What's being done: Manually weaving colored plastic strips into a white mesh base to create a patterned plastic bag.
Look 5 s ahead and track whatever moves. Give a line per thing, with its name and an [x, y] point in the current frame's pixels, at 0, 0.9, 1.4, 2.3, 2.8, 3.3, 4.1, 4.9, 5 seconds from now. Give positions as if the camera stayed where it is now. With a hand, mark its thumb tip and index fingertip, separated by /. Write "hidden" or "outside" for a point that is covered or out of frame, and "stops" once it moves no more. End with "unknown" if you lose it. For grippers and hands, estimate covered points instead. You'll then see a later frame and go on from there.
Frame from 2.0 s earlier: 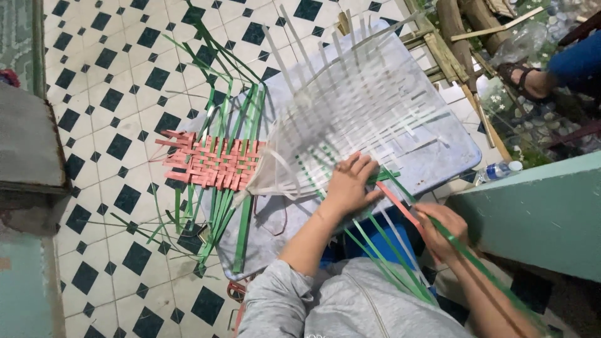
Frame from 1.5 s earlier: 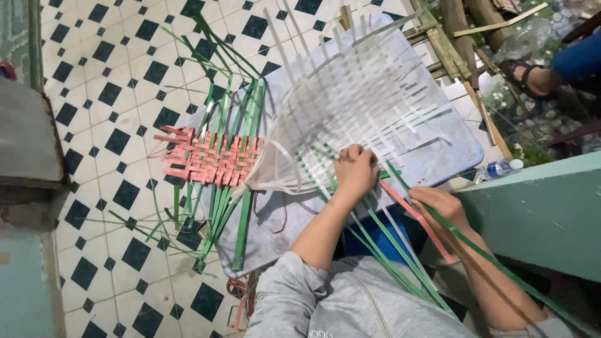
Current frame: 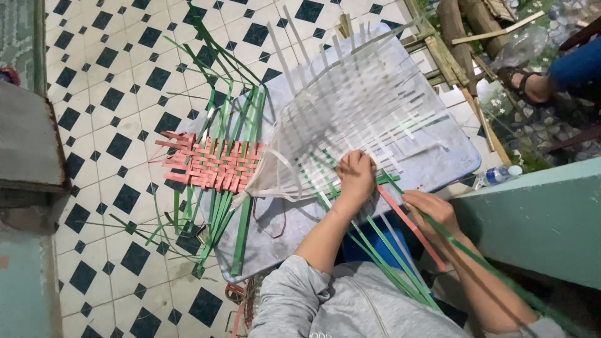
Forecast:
long green plastic strip: [462, 247] [475, 245] [467, 242] [454, 242] [453, 233] [444, 218] [441, 215] [444, 182] [447, 182]
left hand: [375, 169]/[371, 168] [373, 166]/[372, 166] [374, 164]/[370, 165] [372, 165]/[368, 165] [365, 176]/[362, 158] [366, 173]/[362, 156] [367, 164]/[363, 159] [364, 151]/[367, 146] [366, 155]/[369, 147]
right hand: [403, 201]/[402, 198] [409, 201]/[404, 198] [408, 199]/[403, 195] [392, 188]/[391, 185] [394, 189]/[392, 185] [387, 181]/[384, 178] [390, 183]/[386, 180] [397, 173]/[392, 172] [396, 172]/[391, 171]

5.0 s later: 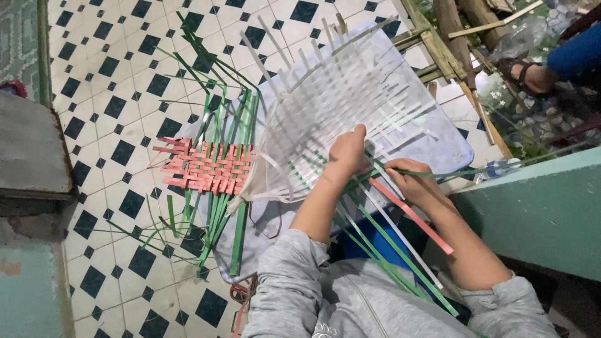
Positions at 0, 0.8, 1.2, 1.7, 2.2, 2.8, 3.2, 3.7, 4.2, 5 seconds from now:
long green plastic strip: [439, 176] [440, 180] [439, 175] [440, 218] [425, 205] [428, 247] [432, 238] [430, 238] [443, 230] [439, 231]
left hand: [359, 152]/[361, 144] [360, 160]/[357, 135] [361, 157]/[357, 136] [358, 156]/[357, 140] [358, 156]/[361, 143] [371, 167]/[367, 143] [373, 167]/[367, 143] [373, 167]/[367, 144] [377, 171]/[379, 166] [363, 154]/[366, 152]
right hand: [389, 168]/[384, 167] [386, 168]/[381, 167] [388, 169]/[383, 168] [379, 174]/[376, 172] [400, 194]/[398, 191] [387, 206]/[391, 191] [394, 199]/[396, 188] [392, 203]/[393, 191] [399, 199]/[403, 192] [399, 197]/[401, 192]

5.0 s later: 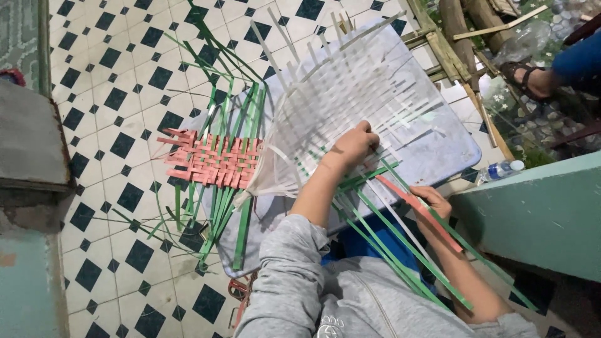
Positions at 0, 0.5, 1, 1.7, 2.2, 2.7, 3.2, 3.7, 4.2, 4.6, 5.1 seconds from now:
long green plastic strip: [448, 228] [434, 216] [409, 189] stops
bunch of green plastic strips: [224, 177] [224, 177] [224, 177] [224, 177] [224, 177] [227, 188] [224, 187] [223, 194] [211, 195] [218, 197] [219, 203]
left hand: [372, 150]/[375, 148] [372, 149]/[375, 148] [343, 240]/[346, 238] [325, 268]/[326, 264] [252, 233]/[247, 221] [245, 204]/[241, 193] [247, 205]/[232, 195] [245, 217]/[229, 208] [227, 194]/[221, 184] [240, 207]/[233, 196] [242, 227]/[233, 216]
right hand: [408, 194]/[410, 189] [405, 196]/[409, 188] [428, 252]/[429, 233] [420, 262]/[410, 255] [406, 244]/[408, 249] [390, 256]/[387, 249] [369, 262]/[362, 254] [371, 260]/[366, 254] [374, 260]/[369, 252] [368, 258]/[362, 252] [351, 273]/[341, 262]

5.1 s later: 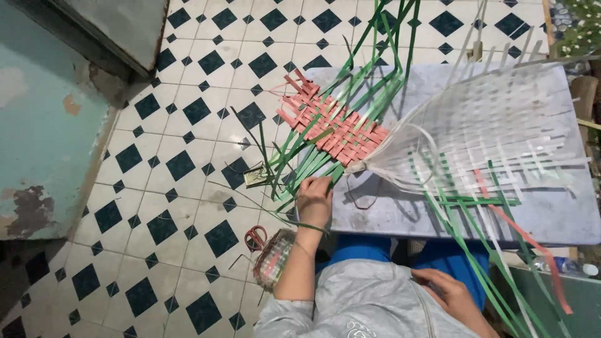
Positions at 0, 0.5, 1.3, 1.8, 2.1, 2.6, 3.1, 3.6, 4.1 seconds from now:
bunch of green plastic strips: [312, 158] [311, 155] [308, 157] [312, 149] [312, 149] [324, 135] [322, 137] [319, 138] [316, 140]
left hand: [335, 190]/[332, 176] [322, 179]/[321, 172] [325, 174]/[321, 173] [359, 115]/[357, 117] [365, 119]/[358, 120] [370, 113]/[366, 118] [367, 109]/[365, 108] [351, 107]/[350, 103] [356, 105]/[352, 109]

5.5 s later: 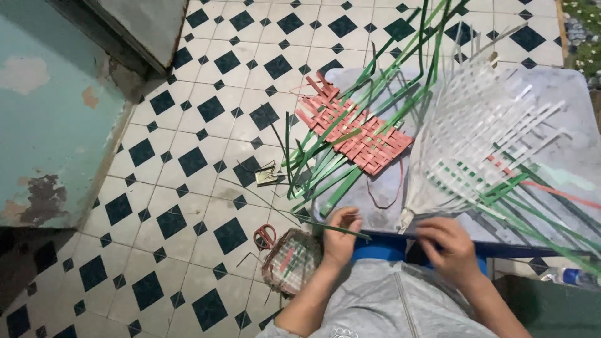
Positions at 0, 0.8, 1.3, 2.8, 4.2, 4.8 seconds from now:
white woven plastic mesh: [474, 139] [490, 130] [510, 156] [520, 149] stops
bent green plastic strip: hidden hidden hidden [307, 172] outside [456, 170]
bunch of green plastic strips: [333, 160] [333, 160] [335, 152] [335, 165] [332, 157] [425, 171]
left hand: [358, 219]/[356, 210] [265, 191]/[267, 190] [313, 174]/[314, 168] [310, 185]/[309, 181] outside [439, 148]/[463, 125]
right hand: [423, 235]/[418, 231] [424, 179]/[423, 170] [423, 187]/[423, 179] [356, 181]/[356, 163] [348, 177]/[345, 178] [453, 200]/[426, 170]

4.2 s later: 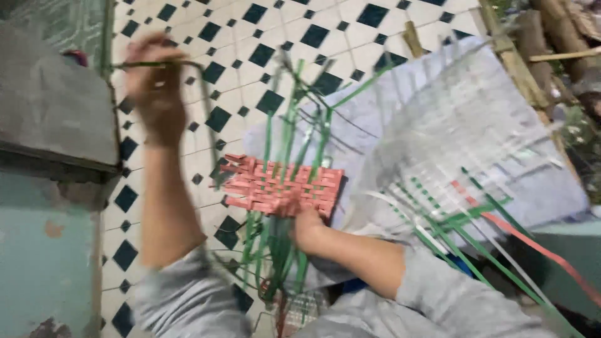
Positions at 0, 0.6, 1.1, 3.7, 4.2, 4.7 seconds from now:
bent green plastic strip: [193, 68] [306, 326] [533, 325] hidden hidden [576, 212]
pink woven mat: [285, 188] [285, 188] [285, 188] [285, 188] [285, 188] [286, 158]
bunch of green plastic strips: [277, 221] [321, 271] [321, 271] [273, 200] [275, 191] [275, 198]
left hand: [189, 58]/[188, 57] [276, 316]/[285, 289] [569, 311]/[576, 298] [258, 256]/[244, 246] [247, 241]/[238, 231] [324, 187]/[324, 181]
right hand: [299, 235]/[300, 233] [356, 297]/[324, 265] [506, 306]/[487, 296] unknown

